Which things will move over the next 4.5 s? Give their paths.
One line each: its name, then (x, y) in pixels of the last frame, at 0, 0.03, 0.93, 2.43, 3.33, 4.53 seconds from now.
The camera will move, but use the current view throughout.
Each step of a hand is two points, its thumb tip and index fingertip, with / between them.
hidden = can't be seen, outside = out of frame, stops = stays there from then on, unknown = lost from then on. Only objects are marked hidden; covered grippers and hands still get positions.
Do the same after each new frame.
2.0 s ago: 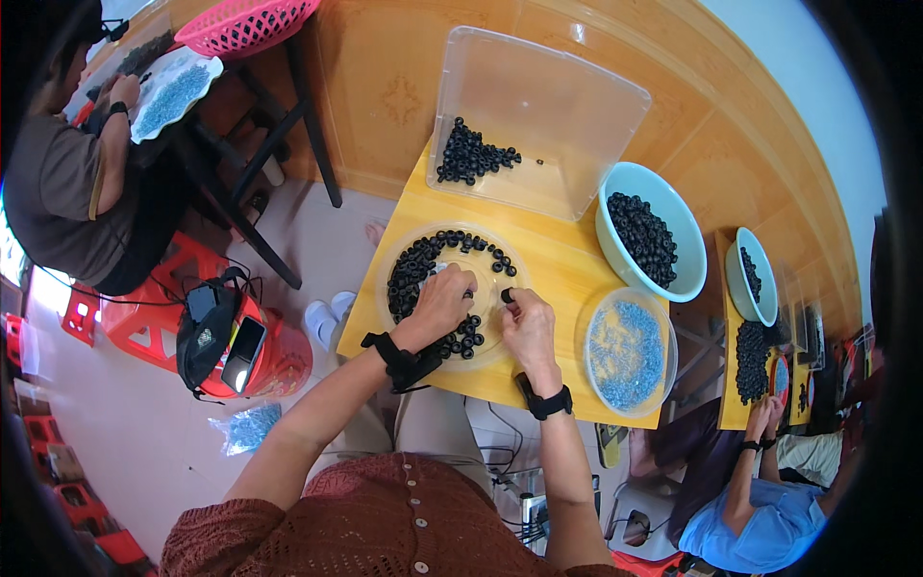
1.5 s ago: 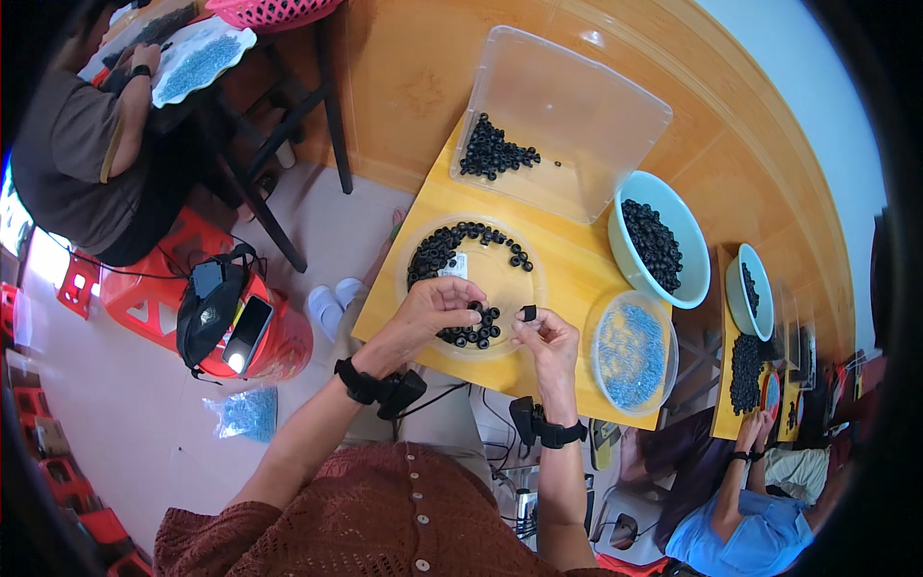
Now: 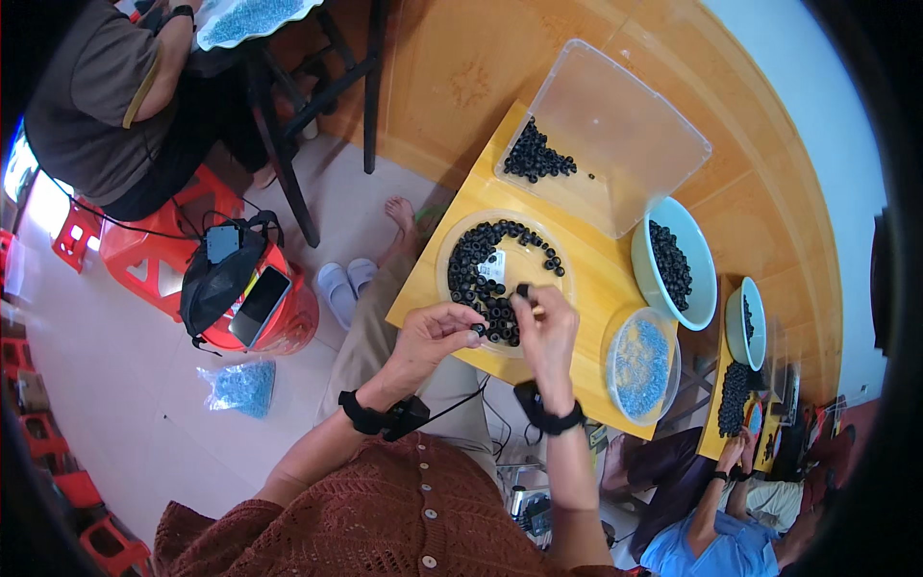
right hand: (514, 305)/(522, 301) (515, 293)/(524, 290) (532, 274)/(526, 270) (522, 317)/(518, 303) (498, 341)/(499, 334) (486, 348)/(487, 320)

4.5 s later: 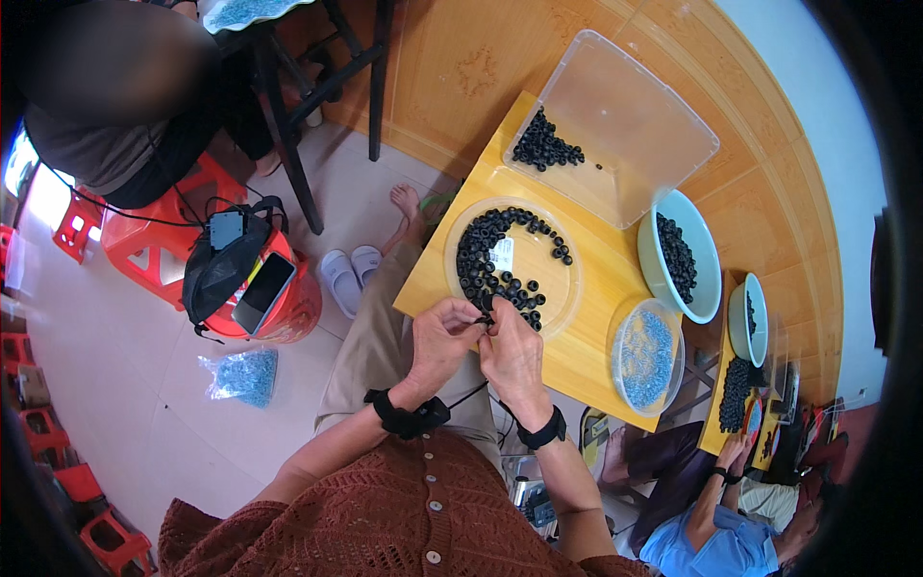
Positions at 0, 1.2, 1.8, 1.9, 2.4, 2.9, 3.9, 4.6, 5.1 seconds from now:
small black plastic wheel: (483, 319) (486, 313) (487, 327) (489, 328) (482, 326) (499, 330) (492, 331) (483, 350) (488, 340)
left hand: (480, 325)/(477, 314) (483, 323)/(484, 312) (482, 326)/(490, 328) (483, 329)/(489, 332) (476, 326)/(477, 330) (495, 334)/(499, 336) (486, 337)/(494, 326) (480, 344)/(484, 356) (482, 333)/(488, 342)
right hand: (491, 335)/(492, 306) (486, 331)/(497, 301) (491, 338)/(498, 319) (490, 339)/(497, 320) (484, 337)/(490, 330) (504, 341)/(509, 332) (507, 341)/(508, 328) (488, 359)/(494, 347) (492, 351)/(500, 336)

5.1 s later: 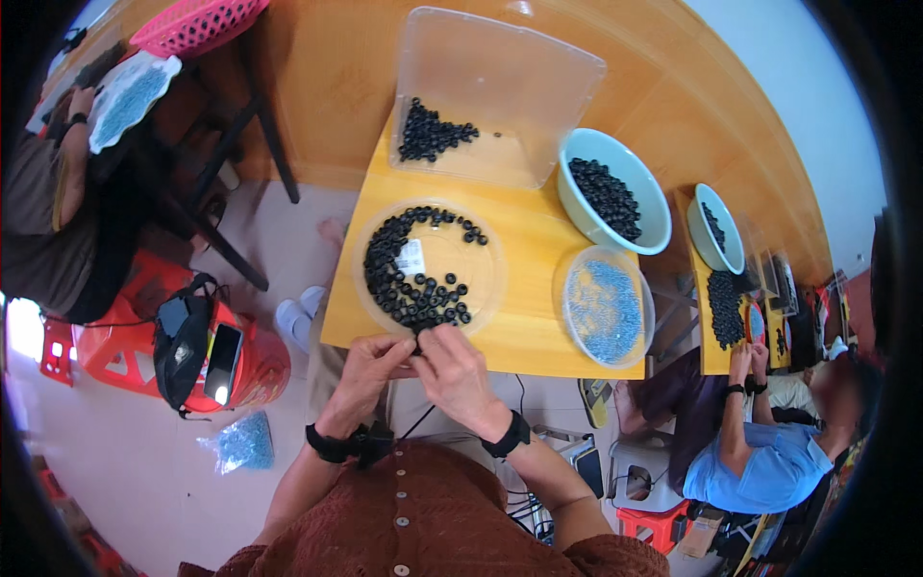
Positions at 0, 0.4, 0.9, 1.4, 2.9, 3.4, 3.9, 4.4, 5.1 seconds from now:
left hand: (409, 342)/(421, 349) (416, 345)/(428, 347) (419, 343)/(431, 345) (423, 354)/(430, 339) (422, 362)/(426, 342) (424, 363)/(425, 342) (427, 352)/(430, 337) (430, 361)/(434, 348) (421, 355)/(425, 337)
right hand: (423, 358)/(426, 341) (427, 356)/(432, 335) (431, 355)/(431, 334) (435, 348)/(432, 335) (445, 354)/(443, 340) (438, 355)/(434, 345) (447, 342)/(442, 325) (446, 353)/(443, 346) (441, 344)/(436, 334)

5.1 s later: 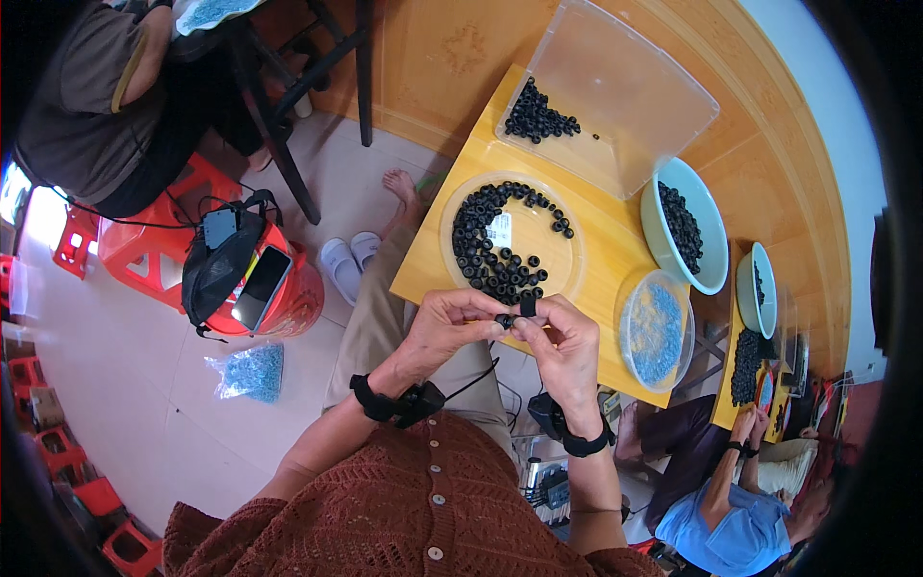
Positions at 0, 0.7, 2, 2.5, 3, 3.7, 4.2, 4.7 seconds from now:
small black plastic wheel: (505, 320) (497, 321) (500, 322) (496, 325) (489, 308) (489, 303) (492, 315) (502, 331)
left hand: (498, 328)/(507, 311) (490, 328)/(502, 310) (497, 328)/(502, 315) (491, 330)/(500, 314) (488, 317)/(490, 306) (484, 313)/(487, 300) (481, 320)/(486, 322) (497, 328)/(503, 343)
right hand: (523, 322)/(520, 311) (524, 327)/(529, 318) (512, 336)/(507, 316) (512, 327)/(513, 319) (503, 325)/(500, 303) (494, 319)/(500, 290) (492, 327)/(500, 309) (503, 340)/(512, 329)

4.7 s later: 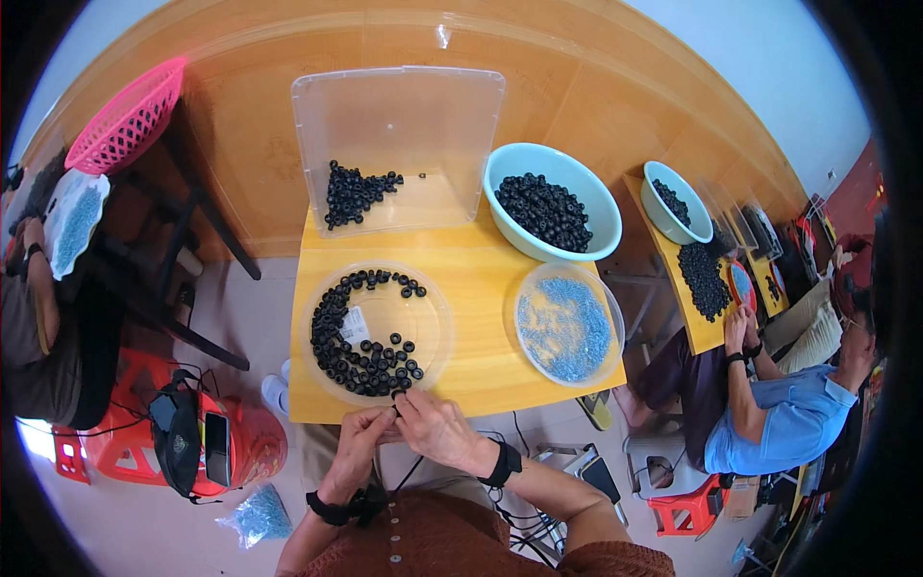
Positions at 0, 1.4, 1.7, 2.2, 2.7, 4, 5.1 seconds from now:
small black plastic wheel: (397, 413) (409, 398) (413, 401) (407, 406) (402, 408) stops
left hand: (390, 413)/(404, 422) (396, 398)/(414, 402) (400, 403)/(417, 404) (400, 409)/(415, 415) (392, 408)/(413, 413) stops
right hand: (401, 420)/(403, 408) (412, 406)/(417, 393) (411, 408)/(418, 395) (412, 413)/(411, 397) (409, 418)/(408, 403) (410, 418)/(405, 406) (404, 424)/(399, 406)

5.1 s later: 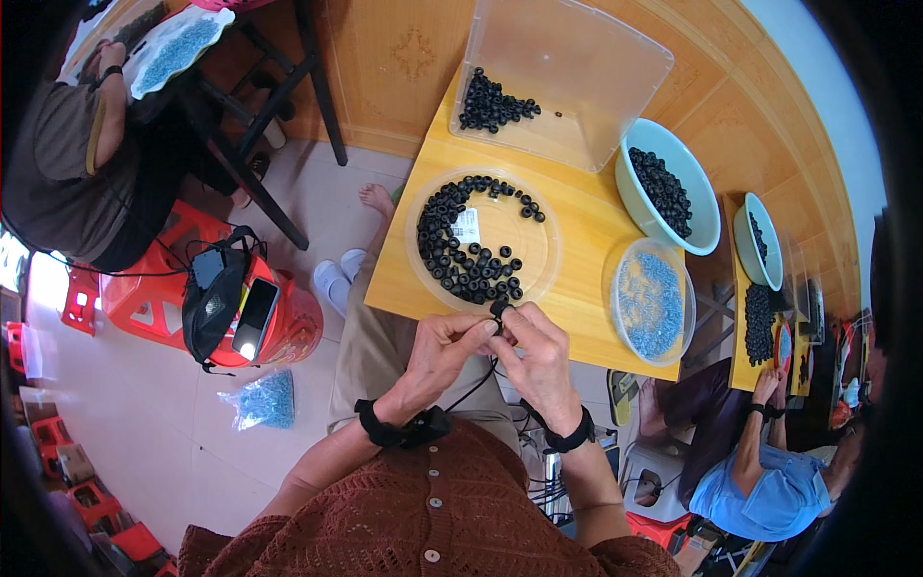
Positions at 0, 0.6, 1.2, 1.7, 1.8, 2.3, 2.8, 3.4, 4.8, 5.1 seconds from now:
small black plastic wheel: (496, 327) (499, 326) (497, 330) (548, 303) (559, 296) hidden hidden hidden hidden hidden
small black plastic wheel: hidden hidden hidden hidden hidden hidden hidden (490, 271) (422, 324) (440, 324)
left hand: (489, 324)/(500, 334) (490, 325)/(499, 319) (490, 328)/(503, 331) (452, 327)/(466, 322) (451, 331)/(465, 329) (453, 337)/(464, 332) (445, 343)/(455, 338) (438, 321)/(447, 305) (421, 330)/(426, 315) (439, 331)/(445, 316)
right hand: (495, 339)/(499, 317) (496, 337)/(506, 313) (498, 338)/(501, 323) (541, 312)/(550, 291) (554, 306)/(564, 286) (667, 219)/(678, 206) (543, 253)/(543, 241) (501, 274)/(501, 253) (509, 250)/(506, 235) (623, 285)/(631, 263)

